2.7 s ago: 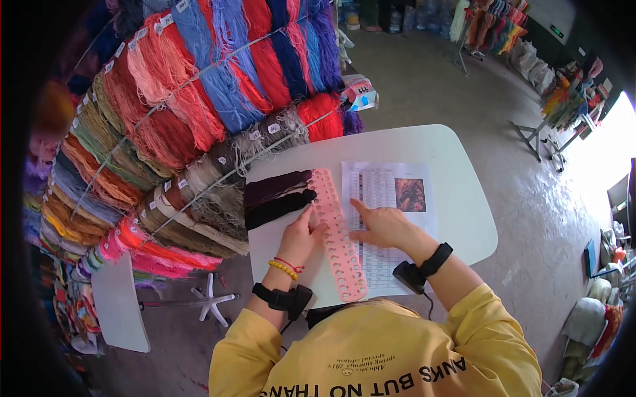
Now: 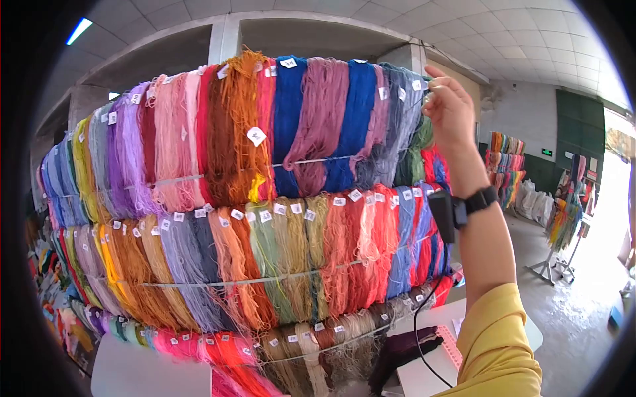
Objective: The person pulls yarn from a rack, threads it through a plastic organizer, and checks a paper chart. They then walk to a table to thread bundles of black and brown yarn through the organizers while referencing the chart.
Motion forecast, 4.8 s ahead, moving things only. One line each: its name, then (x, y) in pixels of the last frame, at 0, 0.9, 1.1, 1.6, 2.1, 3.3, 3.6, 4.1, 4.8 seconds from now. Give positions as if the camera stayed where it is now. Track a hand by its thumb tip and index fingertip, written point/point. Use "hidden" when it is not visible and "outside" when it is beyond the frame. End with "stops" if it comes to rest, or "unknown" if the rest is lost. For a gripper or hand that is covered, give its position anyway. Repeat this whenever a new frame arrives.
pink plastic thread organizer: (450, 347) (450, 347) (450, 347) (452, 365) (446, 368) (437, 379) (436, 373) (426, 364) (426, 364)
dark green yarn strand: hidden hidden (510, 332) (500, 334) (501, 334) (393, 357) hidden hidden hidden

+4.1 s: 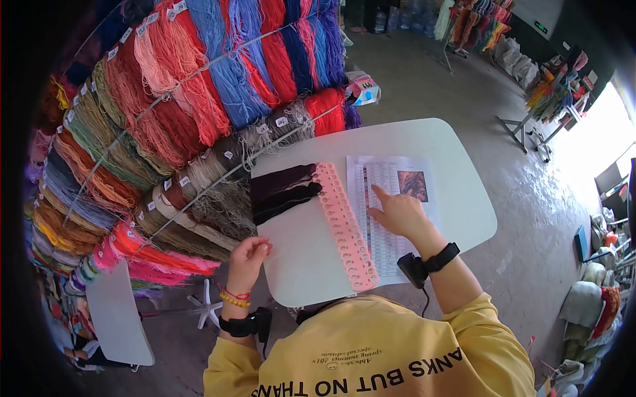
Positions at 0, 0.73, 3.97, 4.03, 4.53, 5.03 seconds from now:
left hand: (265, 246)/(267, 241) (212, 274)/(212, 267) unknown
right hand: (373, 212)/(379, 189) outside unknown

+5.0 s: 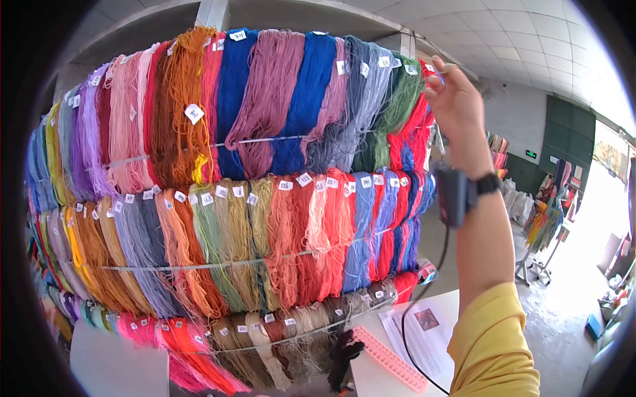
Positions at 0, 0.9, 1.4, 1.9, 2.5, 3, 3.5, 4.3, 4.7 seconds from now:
pink plastic thread organizer: (390, 359) (390, 359) (376, 357) (375, 355) (374, 355) (374, 355) (378, 356) (374, 353) (387, 359)
gray-green yarn strand: hidden hidden (454, 330) (452, 329) (450, 328) (444, 340) (441, 342) hidden hidden

